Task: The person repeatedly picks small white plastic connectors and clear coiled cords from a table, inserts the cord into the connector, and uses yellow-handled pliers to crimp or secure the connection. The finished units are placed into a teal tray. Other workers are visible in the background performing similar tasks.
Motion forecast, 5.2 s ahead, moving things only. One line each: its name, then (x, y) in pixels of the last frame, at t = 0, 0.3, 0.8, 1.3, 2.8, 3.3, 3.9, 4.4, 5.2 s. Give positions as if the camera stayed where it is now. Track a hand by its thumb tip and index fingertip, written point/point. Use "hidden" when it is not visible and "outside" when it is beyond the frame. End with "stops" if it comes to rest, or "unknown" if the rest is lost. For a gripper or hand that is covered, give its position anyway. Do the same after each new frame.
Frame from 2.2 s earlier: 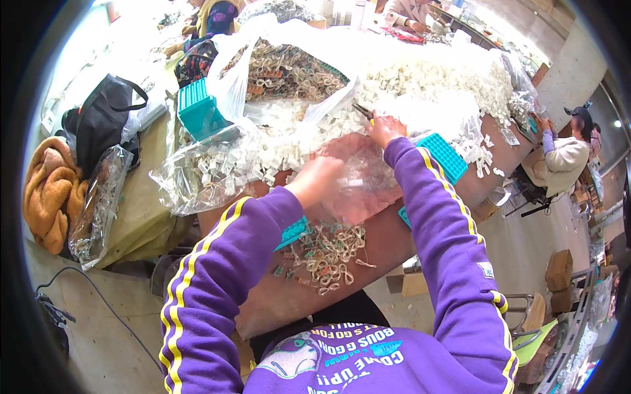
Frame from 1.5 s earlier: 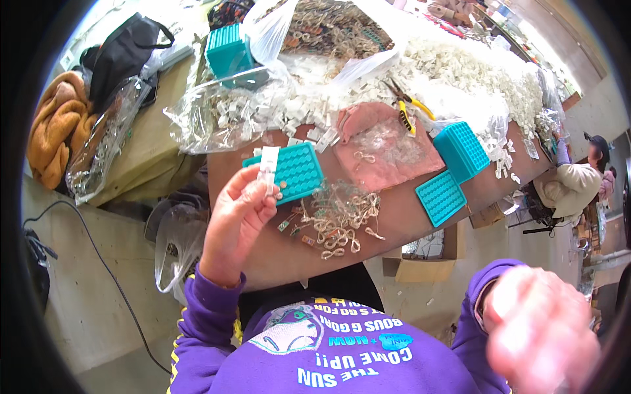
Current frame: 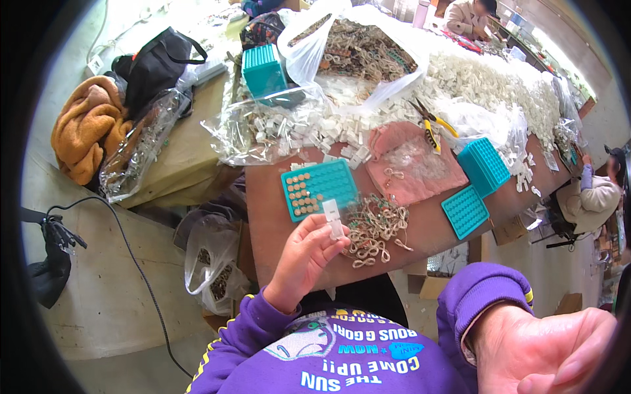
small white hinged plastic case: (333, 219) (337, 219) (335, 226) (322, 227) (332, 230) (343, 232) (355, 232) (342, 229) (305, 221)
coiled clear wire with circuit board: (394, 174) (394, 174) (368, 218) (349, 250) (364, 261) (365, 269) (354, 282) (354, 264) (325, 255)
left hand: (323, 226)/(331, 217) (327, 226)/(333, 220) (337, 228)/(347, 210) (340, 225)/(348, 219) (338, 237)/(345, 221) (345, 249)/(341, 234) (348, 247)/(345, 241) (340, 239)/(335, 235) (296, 226)/(302, 226)

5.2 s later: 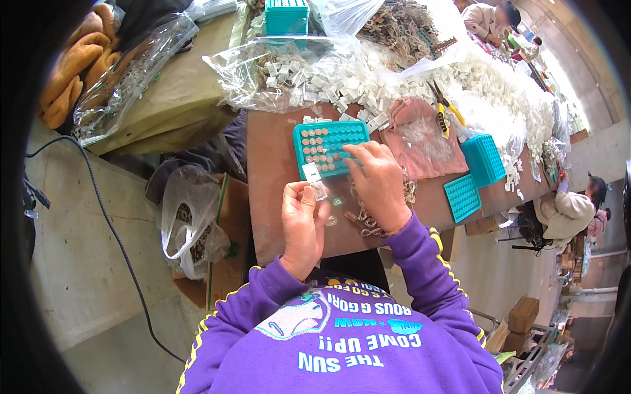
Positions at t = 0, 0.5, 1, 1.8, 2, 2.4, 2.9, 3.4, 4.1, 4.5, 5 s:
small white hinged plastic case: (315, 181) (315, 181) (319, 179) (329, 180) (330, 180) (322, 176) (321, 177) (325, 179) (326, 180) (351, 196) (350, 208)
coiled clear wire with circuit board: (330, 221) (327, 226) (330, 219) (331, 224) (333, 223) (330, 223) (328, 221) (329, 220) (329, 224) (340, 237) (336, 243)
left hand: (305, 185)/(311, 185) (309, 187)/(310, 186) (309, 186)/(313, 184) (318, 190)/(324, 188) (319, 190)/(325, 188) (312, 186)/(319, 186) (311, 186)/(316, 181) (314, 188)/(319, 184) (316, 191)/(321, 186) (336, 197)/(346, 190) (334, 199)/(344, 194)
right hand: (347, 162)/(348, 152) (339, 151)/(339, 147) (336, 157)/(336, 153) (343, 202)/(335, 191) (341, 196)/(333, 183) (340, 198)/(328, 182) (336, 164)/(335, 159) (339, 176)/(340, 170) (338, 199)/(330, 182) (346, 196)/(346, 178) (353, 212)/(350, 197)

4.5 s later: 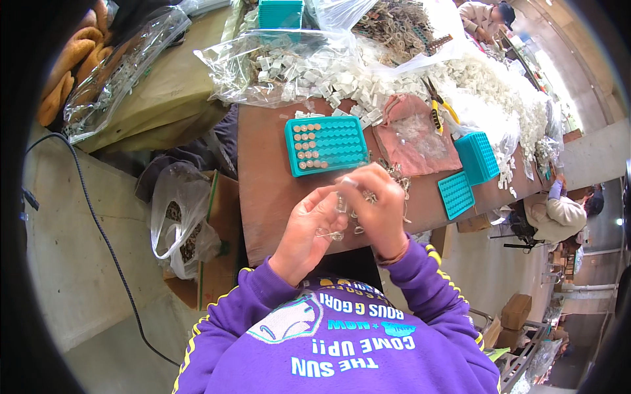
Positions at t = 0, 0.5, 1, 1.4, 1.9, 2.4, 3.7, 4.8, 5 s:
small white hinged plastic case: (344, 193) (344, 205) (338, 206) (347, 208) (334, 192) (335, 195) (347, 204) stops
left hand: (329, 194)/(339, 186) (327, 196)/(337, 191) (323, 195)/(343, 189) (334, 199)/(354, 194) (322, 192)/(327, 183) (322, 193)/(325, 185) (340, 199)/(347, 192) (340, 196)/(351, 193) (342, 200)/(352, 196)
right hand: (339, 193)/(339, 174) (346, 209)/(344, 194) (345, 214)/(342, 195) (349, 214)/(348, 197) (404, 170)/(407, 156) (408, 149)/(407, 148) (359, 204)/(348, 189) (360, 202)/(357, 195) (360, 210)/(354, 201)

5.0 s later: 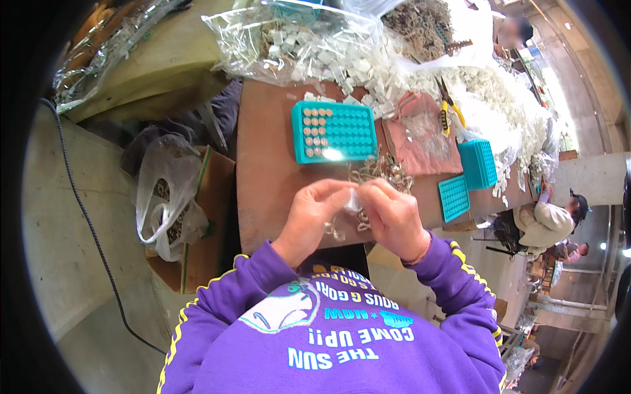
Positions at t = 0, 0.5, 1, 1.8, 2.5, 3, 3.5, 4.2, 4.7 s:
small white hinged plastic case: (352, 201) (352, 200) (345, 190) hidden hidden hidden hidden hidden hidden
coiled clear wire with circuit board: (334, 231) (334, 229) (329, 217) hidden hidden hidden hidden hidden hidden
small white hinged plastic case: hidden hidden hidden (364, 72) (362, 194) (346, 172) (344, 175) (349, 182) (345, 185)
coiled clear wire with circuit board: hidden hidden hidden hidden (415, 166) (385, 212) (375, 214) (378, 220) (378, 210)
left hand: (347, 192)/(356, 189) (346, 192)/(355, 188) (342, 179)/(346, 172) (363, 77)/(366, 72) (379, 170)/(385, 160) (376, 171)/(383, 171) (369, 173)/(376, 171) (380, 185)/(382, 183) (375, 189)/(375, 184)
right hand: (364, 205)/(361, 196) (362, 204)/(365, 198) (378, 209)/(383, 190) (416, 179)/(418, 180) (421, 163)/(416, 164) (402, 185)/(384, 192) (379, 210)/(374, 217) (384, 201)/(377, 206) (386, 203)/(394, 191)

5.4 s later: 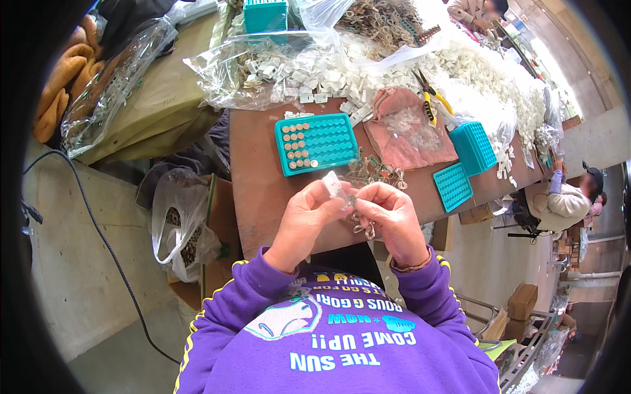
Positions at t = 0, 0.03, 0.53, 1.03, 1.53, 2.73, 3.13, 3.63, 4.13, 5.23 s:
small white hinged plastic case: (335, 187) (336, 188) (342, 191) (347, 192) (340, 188) (296, 178) (297, 175) (302, 174) (309, 174) (299, 176)
coiled clear wire with circuit board: (365, 230) (365, 230) (360, 236) (357, 243) (365, 220) (309, 222) (307, 216) (310, 215) hidden (309, 222)
left hand: (345, 202)/(346, 184) (345, 203)/(346, 184) (348, 211)/(336, 195) (346, 208)/(338, 203) (341, 204)/(335, 199) (285, 183)/(292, 183) (288, 185)/(292, 181) (291, 186)/(297, 180) (298, 188)/(302, 182) (287, 182)/(295, 178)
right hand: (359, 201)/(356, 201) (358, 202)/(355, 202) (354, 210)/(352, 208) (355, 209)/(355, 211) (352, 213)/(355, 212) (312, 128)/(314, 124) (311, 125)/(310, 119) (318, 159)/(319, 156) (317, 191)/(318, 188) (325, 164)/(323, 155)

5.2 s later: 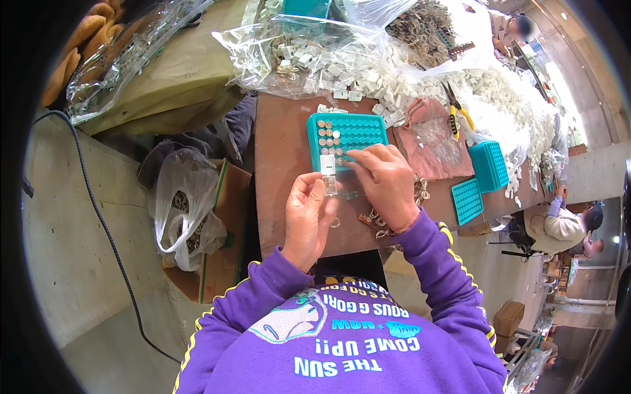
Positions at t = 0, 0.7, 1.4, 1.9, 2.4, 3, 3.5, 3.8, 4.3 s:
small white hinged plastic case: (328, 173) (322, 167) (314, 162) (317, 187) (325, 195) (350, 200) (373, 209) (377, 211) (352, 194)
coiled clear wire with circuit board: (334, 223) (312, 214) hidden hidden hidden hidden (380, 234) (383, 234) hidden
left hand: (316, 179)/(323, 175) (314, 184)/(322, 173) (307, 178)/(316, 169) (315, 185)/(326, 172) (313, 187)/(338, 185) (349, 197)/(354, 187) (367, 208)/(368, 200) (365, 205)/(370, 198) (345, 193)/(345, 185)
right hand: (356, 165)/(355, 155) (329, 187)/(336, 179) (323, 181)/(326, 161) (330, 196)/(335, 182) (332, 199)/(334, 186) (361, 211)/(366, 207) (374, 217)/(372, 198) (374, 215)/(375, 195) (445, 167)/(447, 161)

